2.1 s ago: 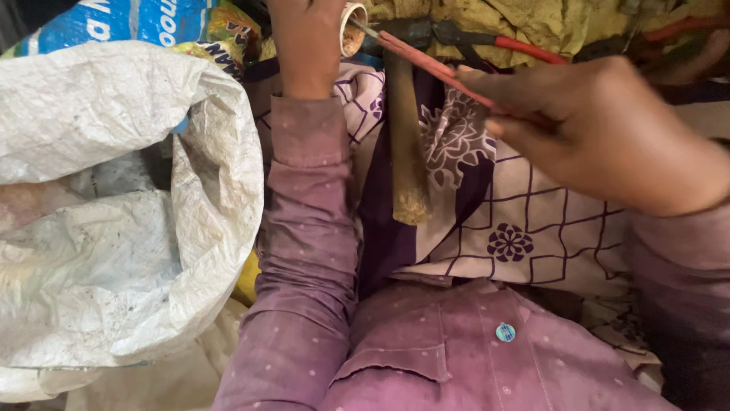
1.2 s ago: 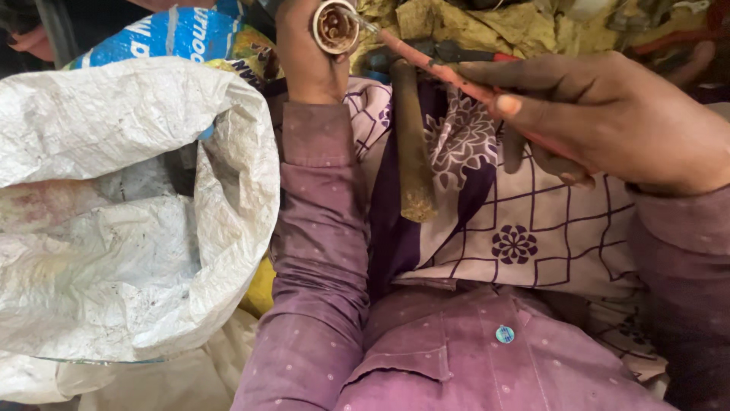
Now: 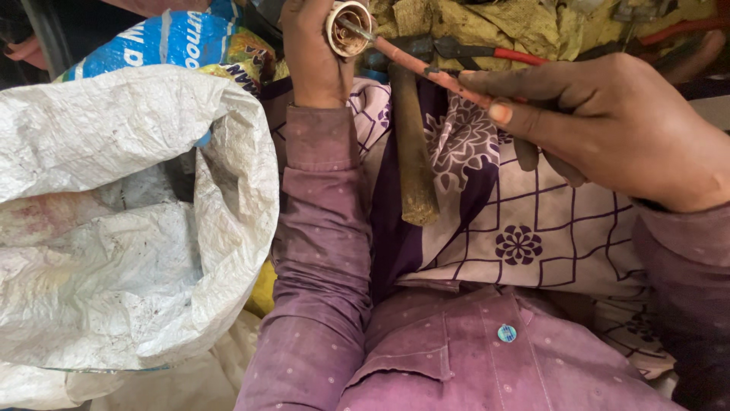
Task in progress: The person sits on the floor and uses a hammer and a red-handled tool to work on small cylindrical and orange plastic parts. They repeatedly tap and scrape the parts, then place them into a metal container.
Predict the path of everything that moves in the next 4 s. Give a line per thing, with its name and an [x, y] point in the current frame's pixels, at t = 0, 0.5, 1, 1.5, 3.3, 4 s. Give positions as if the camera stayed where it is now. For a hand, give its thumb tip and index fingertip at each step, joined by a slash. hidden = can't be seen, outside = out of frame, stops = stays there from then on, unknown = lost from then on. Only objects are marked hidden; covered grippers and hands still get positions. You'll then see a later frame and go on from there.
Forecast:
white and orange plastic bulb holder: [349, 29] [366, 40] [348, 27] [359, 39] hidden outside
red-handled screwdriver: [473, 96] [485, 88] [512, 47] [528, 37] [527, 54] [581, 13]
left hand: outside/[340, 1] outside/[356, 20] outside/[348, 9] outside/[357, 17] unknown
right hand: [501, 116]/[474, 85] [502, 119]/[479, 77] [549, 58]/[540, 46] [571, 66]/[568, 45] [552, 60]/[583, 45] [588, 21]/outside

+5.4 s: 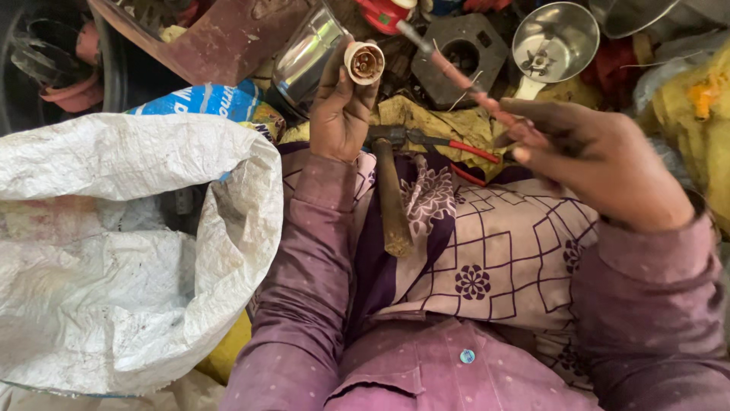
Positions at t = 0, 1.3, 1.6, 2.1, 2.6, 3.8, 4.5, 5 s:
white and orange plastic bulb holder: [364, 63] [376, 77] [375, 79] [374, 79] [374, 79] [386, 78] [397, 85] [370, 67]
red-handled screwdriver: [485, 102] [459, 139] [460, 139] [460, 140] [460, 140] [450, 122] [457, 123] [499, 79]
left hand: [343, 76]/[344, 43] [348, 75]/[359, 50] [348, 77]/[358, 53] [347, 78]/[358, 54] [347, 77]/[357, 53] [378, 80]/[375, 53] [392, 87]/[390, 58] [352, 73]/[354, 52]
right hand: [524, 156]/[512, 108] [497, 176]/[485, 139] [493, 176]/[485, 141] [492, 176]/[483, 142] [491, 174]/[480, 142] [465, 135]/[473, 133] [459, 134]/[480, 125] [485, 94]/[504, 91]

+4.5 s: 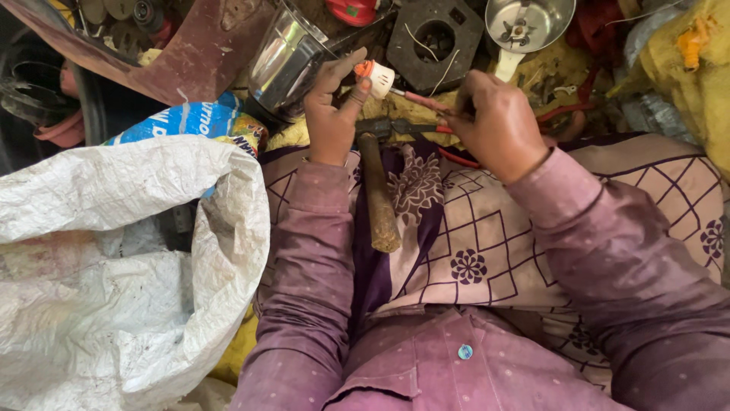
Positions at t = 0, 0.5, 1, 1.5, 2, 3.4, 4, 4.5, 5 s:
white and orange plastic bulb holder: [375, 78] [348, 63] [346, 71] [330, 79] [341, 84] [356, 91] [345, 83] [328, 76] [320, 74]
red-handled screwdriver: [443, 108] [477, 57] [444, 86] [428, 145] [424, 145] [428, 140] [437, 120] [415, 122] [419, 100]
left hand: [371, 80]/[364, 51] [330, 72]/[330, 50] [320, 72]/[334, 48] [299, 72]/[322, 59] [309, 71]/[334, 59] [339, 76]/[344, 68] [326, 71]/[332, 58] [314, 69]/[312, 51] [304, 74]/[298, 52]
right hand: [446, 120]/[466, 107] [465, 75]/[485, 68] [458, 113]/[444, 75] [456, 177]/[439, 140] [448, 177]/[434, 141] [438, 164]/[435, 138] [451, 111]/[434, 108] [429, 130]/[427, 111] [438, 115]/[432, 87]

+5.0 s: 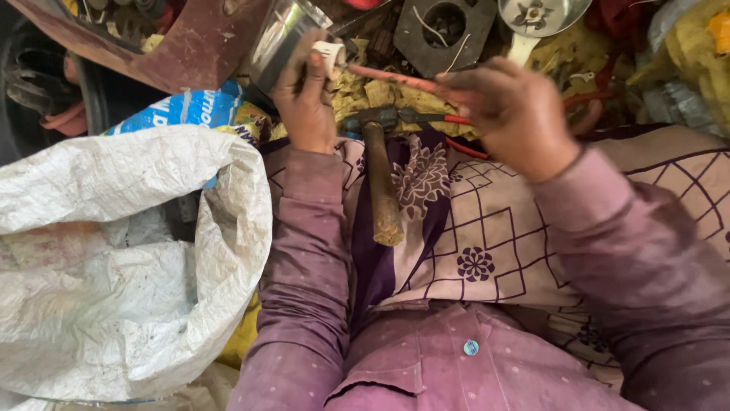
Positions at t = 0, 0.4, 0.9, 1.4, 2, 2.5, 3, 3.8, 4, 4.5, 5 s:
white and orange plastic bulb holder: [328, 59] [311, 59] [326, 61] [332, 64] [335, 65] [337, 65] [335, 64] [336, 63] [350, 67] [371, 71] [378, 74]
red-handled screwdriver: [431, 87] [443, 100] [439, 109] [445, 104] [444, 98] [441, 101] [441, 107] [430, 115] [426, 102] [430, 104] [427, 97]
left hand: [312, 59]/[306, 37] [280, 63]/[293, 34] [288, 60]/[313, 33] [296, 60]/[319, 33] [298, 59]/[324, 34] [301, 59]/[327, 36] [314, 60]/[317, 38] [326, 61]/[323, 38] [345, 61]/[342, 41] [369, 69]/[365, 45] [378, 72]/[372, 48]
right hand: [451, 104]/[446, 73] [461, 117]/[464, 96] [456, 123]/[462, 99] [462, 120]/[467, 97] [466, 112]/[468, 94] [460, 115]/[464, 95] [459, 119]/[467, 105] [431, 132]/[452, 115] [433, 120]/[443, 108] [434, 115]/[446, 115] [429, 110]/[444, 101]

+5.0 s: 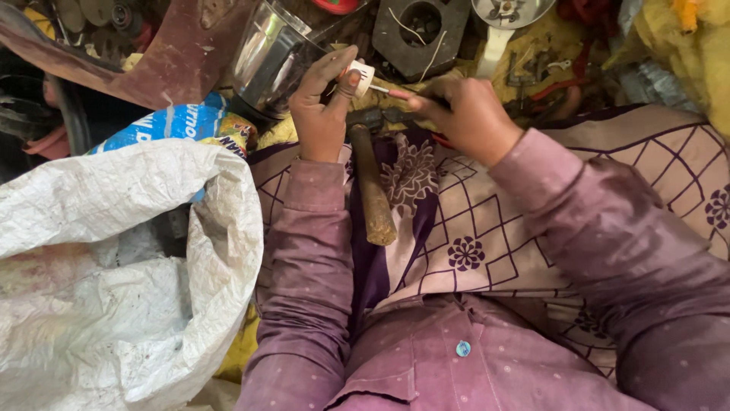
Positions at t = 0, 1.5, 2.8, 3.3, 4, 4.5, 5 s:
white and orange plastic bulb holder: [359, 78] [359, 66] [300, 64] [310, 60] [338, 54] [344, 64] [327, 51]
red-handled screwdriver: [411, 97] hidden [446, 103] [447, 88] [440, 57] hidden hidden
wooden-handled hammer: [371, 179] [371, 179] [371, 179] [371, 179] [371, 179] [371, 179] [419, 129]
left hand: [359, 76]/[352, 52] [373, 81]/[344, 46] [270, 66]/[295, 34] [278, 63]/[304, 34] [354, 69]/[297, 26] [356, 73]/[323, 22] [341, 60]/[300, 24]
right hand: [413, 110]/[428, 100] [477, 31]/[474, 40] [442, 89]/[425, 63] [440, 93]/[429, 67] [455, 93]/[443, 60] [432, 143]/[400, 134] [471, 147]/[441, 145]

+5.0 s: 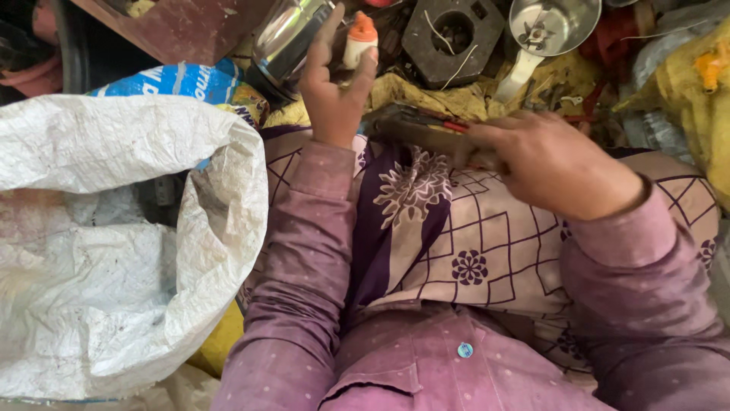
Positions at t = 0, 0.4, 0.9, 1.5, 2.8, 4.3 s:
white and orange plastic bulb holder: [360, 42] [375, 50] [347, 30] [411, 51] hidden [406, 51]
wooden-handled hammer: [439, 137] [450, 146] [456, 108] [469, 97] [499, 70] [482, 77]
blue plastic ring cap: hidden [369, 130] [379, 90] [425, 2] [413, 45] outside
left hand: [372, 54]/[340, 10] [384, 60]/[363, 25] [358, 47]/[335, 23] [426, 57]/[413, 35] [411, 58]/[395, 37] [416, 68]/[403, 44]
right hand: [487, 163]/[458, 156] [486, 152]/[481, 125] [463, 130]/[474, 110] [446, 90]/[466, 103] [477, 83]/[492, 92] [463, 89]/[483, 104]

